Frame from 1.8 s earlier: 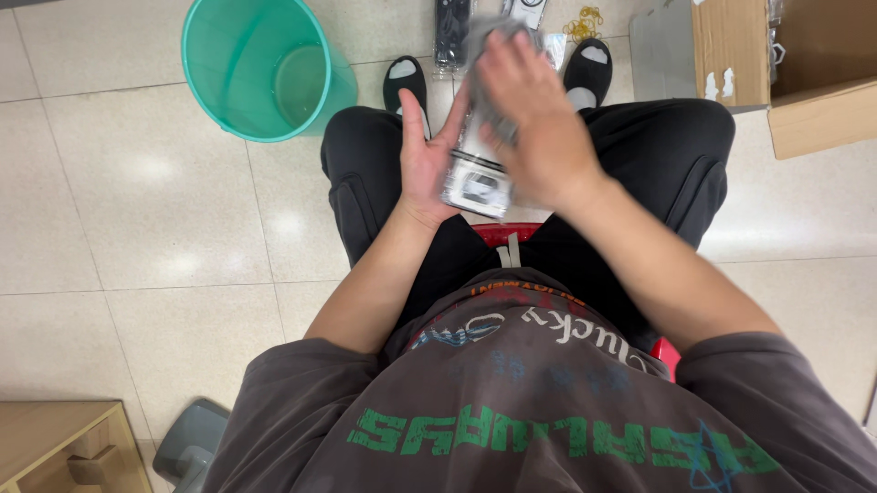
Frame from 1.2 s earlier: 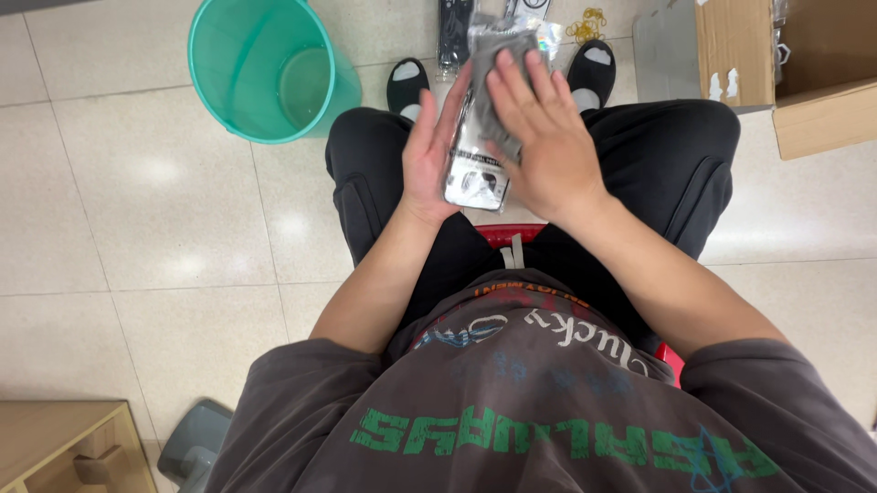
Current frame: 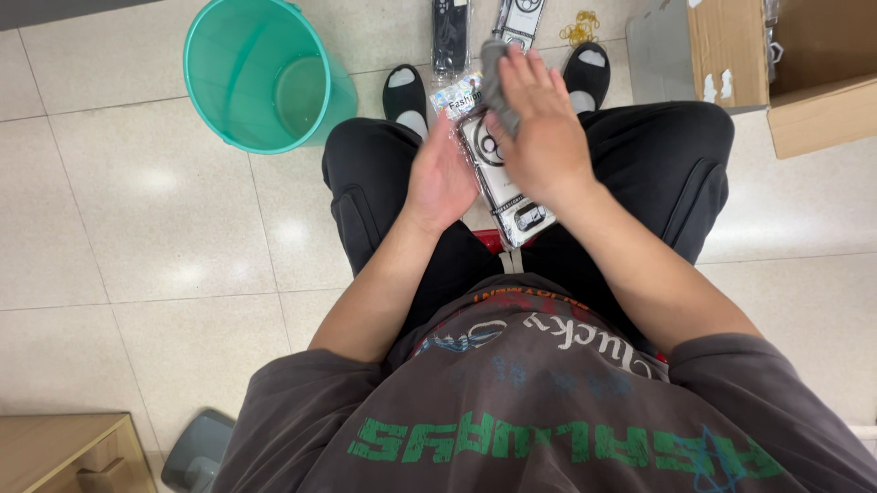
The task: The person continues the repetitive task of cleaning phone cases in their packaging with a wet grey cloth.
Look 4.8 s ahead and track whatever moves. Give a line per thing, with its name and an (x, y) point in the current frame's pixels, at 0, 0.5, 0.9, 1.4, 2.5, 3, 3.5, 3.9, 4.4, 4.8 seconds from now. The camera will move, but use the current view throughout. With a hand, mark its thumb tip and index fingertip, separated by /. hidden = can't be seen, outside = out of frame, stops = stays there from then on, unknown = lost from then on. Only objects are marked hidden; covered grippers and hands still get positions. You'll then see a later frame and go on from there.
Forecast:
grey cleaning cloth: (499, 88) (571, 83) (481, 196) (478, 110) (481, 133) (488, 112) (489, 96) (459, 156) (471, 158) (507, 78)
clear phone case in holographic-topped packaging: (493, 164) (487, 145) (447, 141) (482, 163) (438, 87) (430, 94) (442, 87) (450, 87) (481, 112) (498, 127)
left hand: (450, 117)/(492, 107) (477, 123)/(473, 107) (436, 110)/(435, 106) (464, 118)/(469, 110) (410, 112)/(473, 77) (390, 104)/(468, 72) (400, 103)/(476, 84) (396, 104)/(481, 78) (418, 102)/(491, 94) (416, 102)/(498, 85)
right hand: (491, 122)/(504, 68) (589, 86)/(572, 62) (485, 248)/(466, 194) (487, 159)/(467, 97) (466, 198)/(468, 131) (466, 181)/(473, 110) (473, 155)/(479, 84) (481, 219)/(449, 166) (478, 225)/(458, 161) (503, 138)/(499, 68)

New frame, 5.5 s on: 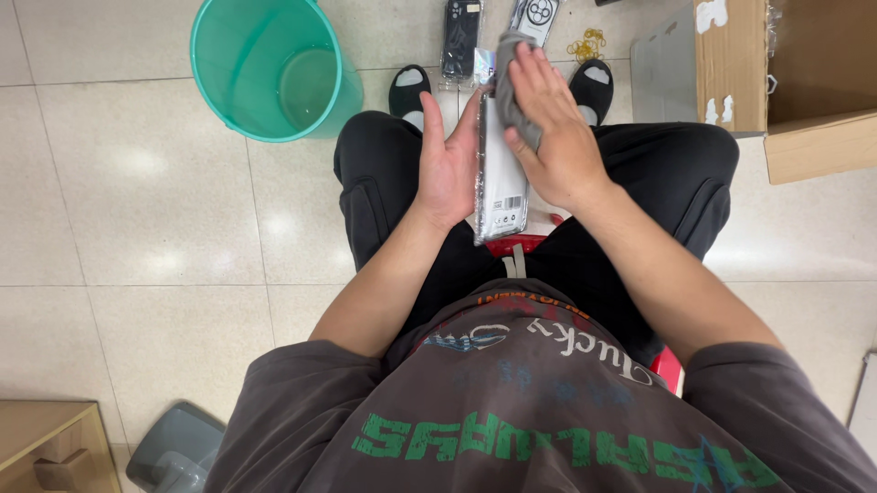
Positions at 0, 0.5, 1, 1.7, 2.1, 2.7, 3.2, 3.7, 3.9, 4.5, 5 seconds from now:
grey cleaning cloth: (514, 90) (503, 93) (463, 130) (484, 118) (479, 134) (583, 78) (490, 215) (510, 114) (495, 177) (530, 80) (629, 72)
clear phone case in holographic-topped packaging: (500, 153) (488, 152) (472, 116) (497, 152) (505, 158) (503, 167) (471, 151) (488, 189) (471, 163) (508, 166) (488, 126)
left hand: (426, 103)/(507, 85) (415, 93)/(487, 79) (416, 101)/(470, 79) (429, 108)/(514, 94) (436, 104)/(524, 98) (502, 128)/(515, 128) (461, 109)/(472, 104) (492, 130)/(502, 115) (461, 110)/(475, 104) (496, 143)/(499, 110) (449, 101)/(512, 84)
right hand: (504, 139)/(510, 77) (487, 144)/(499, 81) (457, 184)/(456, 120) (474, 165)/(472, 107) (468, 184)/(457, 130) (630, 56)/(582, 59) (498, 283)/(467, 221) (515, 159)/(497, 88) (505, 239)/(480, 169) (538, 101)/(526, 51) (678, 69)/(650, 28)

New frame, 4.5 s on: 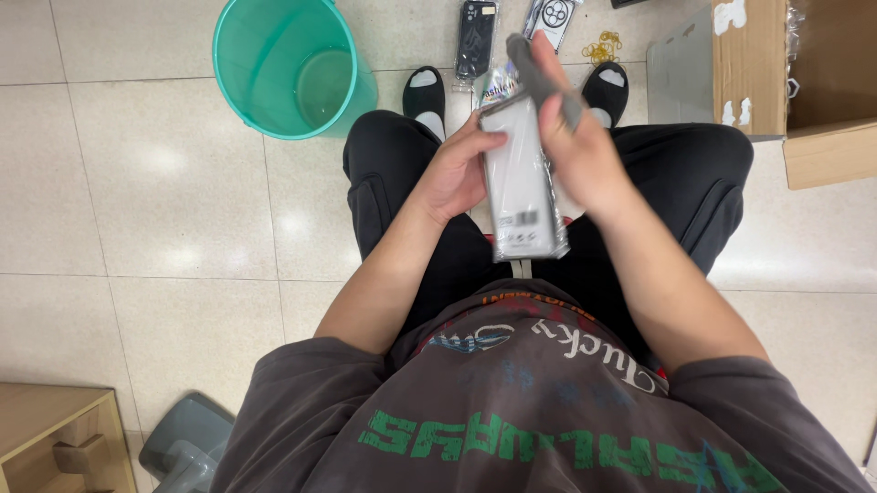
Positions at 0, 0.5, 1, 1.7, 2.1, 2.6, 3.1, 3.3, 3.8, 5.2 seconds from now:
grey cleaning cloth: (540, 82) (640, 73) (536, 131) (517, 108) (473, 183) (519, 120) (514, 110) (519, 114) (505, 105) outside
clear phone case in holographic-topped packaging: (518, 167) (498, 127) (466, 105) (499, 107) (444, 90) (445, 78) (458, 78) (466, 80) (472, 84) outside
left hand: (506, 144)/(509, 112) (459, 102)/(523, 86) (415, 99)/(490, 60) (476, 105)/(526, 88) (408, 105)/(465, 71) (420, 104)/(485, 63) (436, 96)/(500, 69) (443, 96)/(500, 71) (430, 100)/(510, 80) outside
right hand: (546, 103)/(537, 53) (689, 70)/(662, 29) (517, 186)/(532, 108) (490, 147)/(508, 78) (463, 241)/(449, 176) (508, 153)/(512, 95) (497, 162)/(501, 99) (501, 147)/(507, 90) (487, 151)/(487, 87) (529, 4)/outside

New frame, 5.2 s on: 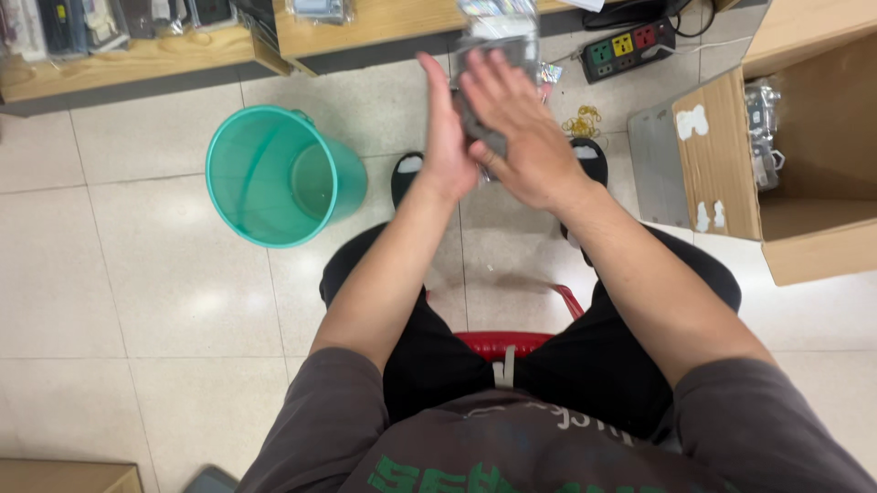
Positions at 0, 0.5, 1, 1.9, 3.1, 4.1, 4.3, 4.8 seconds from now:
grey cleaning cloth: (488, 99) (454, 124) (524, 54) (484, 88) (485, 130) (454, 263) (469, 261) (514, 248)
clear phone case in holographic-topped packaging: (499, 68) (451, 49) (502, 108) (494, 129) (413, 73) (476, 99) (498, 102) (518, 89)
left hand: (426, 70)/(515, 66) (382, 64)/(471, 44) (476, 89)/(531, 72) (445, 77)/(515, 63) (393, 47)/(380, 58) (475, 111)/(460, 105) (496, 117)/(485, 111) (511, 106)/(503, 104)
right hand: (467, 149)/(467, 79) (443, 182)/(428, 117) (512, 87)/(514, 26) (468, 126)/(469, 67) (475, 127)/(467, 101) (481, 273)/(464, 269) (488, 275)/(477, 264) (529, 267)/(518, 263)

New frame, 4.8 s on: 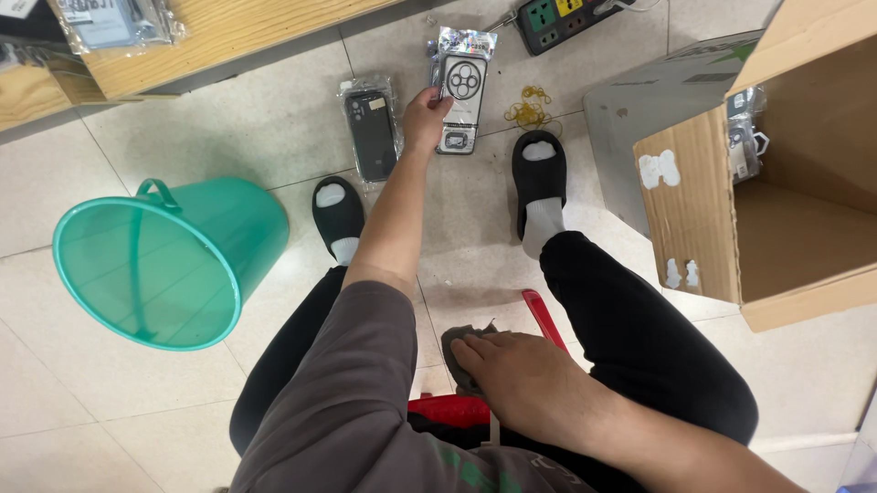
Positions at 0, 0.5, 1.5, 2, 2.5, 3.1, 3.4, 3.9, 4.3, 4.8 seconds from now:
grey cleaning cloth: (466, 355) (474, 352) (492, 167) (535, 169) (533, 155) (554, 138) (508, 163) (398, 298) (381, 294) (481, 193)
black phone case in clear plastic bag: (370, 131) (379, 118) (329, 286) (270, 411) (210, 377) (269, 381) (302, 373) (245, 470) (208, 486) (285, 445)
left hand: (460, 97)/(450, 88) (407, 124)/(357, 116) (363, 192)/(358, 155) (318, 225)/(309, 173) (257, 200)/(256, 153) (317, 201)/(330, 170) (368, 225)/(377, 163) (294, 225)/(367, 199) (288, 228)/(359, 200) (326, 221)/(394, 193)
right hand: (484, 385)/(471, 376) (485, 386)/(474, 360) (519, 187)/(510, 131) (549, 177)/(544, 128) (540, 167)/(582, 147) (560, 157)/(597, 121) (518, 175)/(539, 138) (395, 320)/(410, 308) (371, 322)/(391, 310) (500, 198)/(508, 161)

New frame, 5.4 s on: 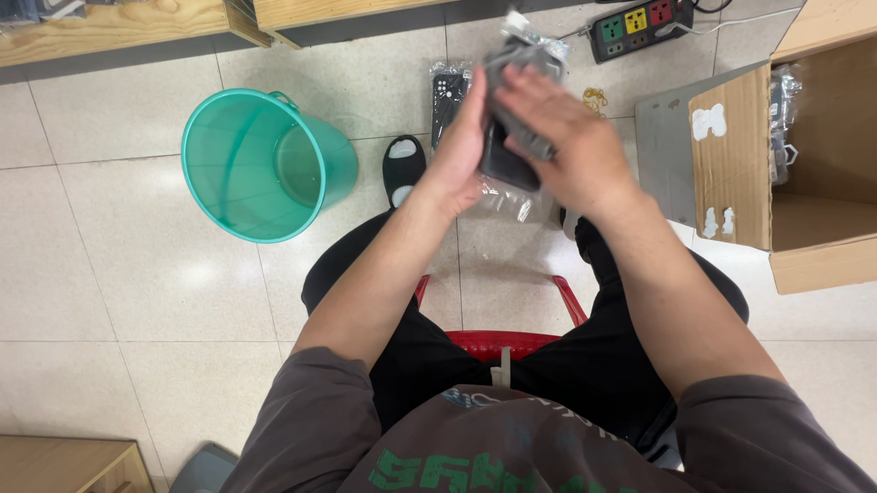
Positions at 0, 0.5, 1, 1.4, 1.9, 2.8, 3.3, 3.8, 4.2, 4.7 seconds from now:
grey cleaning cloth: (523, 96) (527, 77) (488, 122) (532, 72) (478, 130) (516, 91) (469, 123) (551, 82) (478, 126) (476, 132)
black phone case in clear plastic bag: (515, 126) (513, 110) (497, 80) (519, 120) (490, 79) (512, 79) (437, 52) (422, 56) (436, 52) (440, 50)
left hand: (479, 74)/(530, 89) (450, 64)/(530, 63) (419, 65)/(513, 50) (463, 85)/(532, 69) (405, 70)/(490, 42) (433, 66)/(518, 44) (424, 50)/(473, 30) (410, 56)/(410, 37) (432, 66)/(453, 52) (428, 59)/(454, 49)
right hand: (507, 153)/(499, 104) (507, 134)/(502, 76) (483, 166)/(469, 114) (512, 116)/(514, 54) (473, 183)/(460, 133) (501, 152)/(495, 88) (476, 169)/(457, 129) (580, 77)/(570, 64) (468, 173)/(464, 121) (465, 177)/(464, 123)

